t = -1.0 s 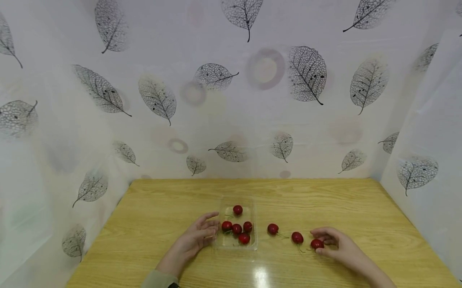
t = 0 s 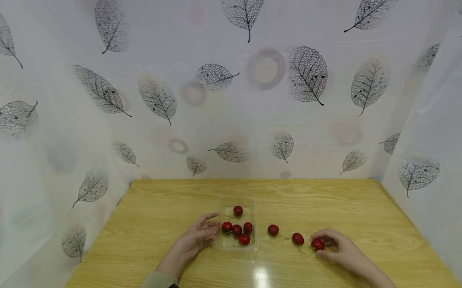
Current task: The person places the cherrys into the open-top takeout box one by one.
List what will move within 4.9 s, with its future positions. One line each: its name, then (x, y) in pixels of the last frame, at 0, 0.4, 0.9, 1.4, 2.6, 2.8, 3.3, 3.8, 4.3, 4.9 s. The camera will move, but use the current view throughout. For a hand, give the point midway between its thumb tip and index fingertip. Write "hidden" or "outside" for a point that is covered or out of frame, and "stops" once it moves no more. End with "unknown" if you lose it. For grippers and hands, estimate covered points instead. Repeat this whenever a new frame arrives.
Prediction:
red cherry: (318, 245) (317, 241) (314, 237) (304, 229) (270, 210) (265, 208) (256, 208) (247, 210) (242, 214) (239, 219)
right hand: (314, 245) (314, 242) (310, 238) (300, 230) (267, 210) (262, 208) (253, 208) (243, 212) (239, 217) (238, 221)

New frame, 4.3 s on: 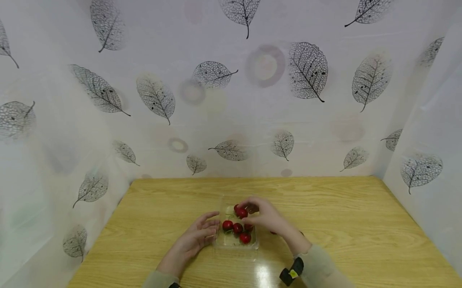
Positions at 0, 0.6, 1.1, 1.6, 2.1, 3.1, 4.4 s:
red cherry: (243, 213) (240, 217) (240, 219) (242, 223) (241, 222) (232, 217) (232, 217)
right hand: (240, 215) (238, 220) (237, 222) (238, 222) (238, 220) (246, 213) (275, 216)

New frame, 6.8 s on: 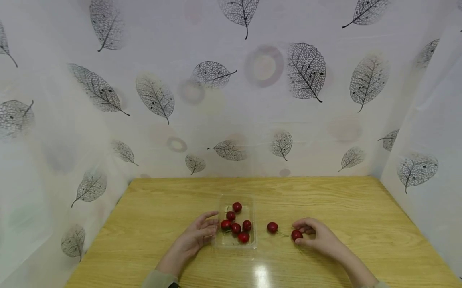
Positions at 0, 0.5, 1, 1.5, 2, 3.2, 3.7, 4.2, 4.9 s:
red cherry: (297, 235) (296, 234) (296, 232) (296, 231) (296, 228) (282, 217) (269, 210) (255, 207) (240, 211)

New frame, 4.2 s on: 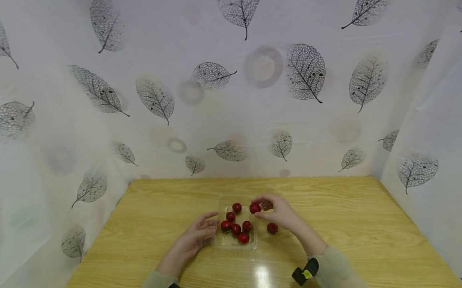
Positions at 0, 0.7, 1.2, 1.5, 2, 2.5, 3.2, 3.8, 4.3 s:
red cherry: (255, 208) (240, 211) (238, 213) (238, 215) (237, 218) (237, 220) (242, 218) (246, 217) (246, 217)
right hand: (253, 209) (238, 212) (237, 215) (237, 217) (236, 220) (236, 220) (238, 215) (243, 209) (250, 208)

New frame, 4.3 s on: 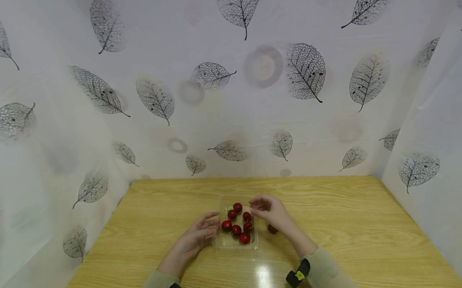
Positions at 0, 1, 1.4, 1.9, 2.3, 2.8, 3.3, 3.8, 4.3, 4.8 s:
right hand: (250, 207) (264, 211) (268, 214) (271, 218) (272, 222) (272, 225) (271, 228) (271, 231) (271, 230) (271, 226)

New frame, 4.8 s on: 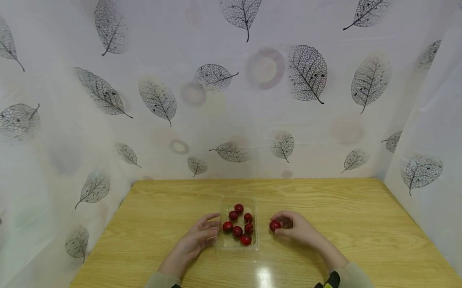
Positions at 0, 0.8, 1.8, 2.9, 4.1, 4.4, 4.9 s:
red cherry: (275, 226) (271, 216) (256, 212) (242, 214) (238, 219) stops
right hand: (272, 227) (269, 218) (255, 213) (240, 215) (238, 222) stops

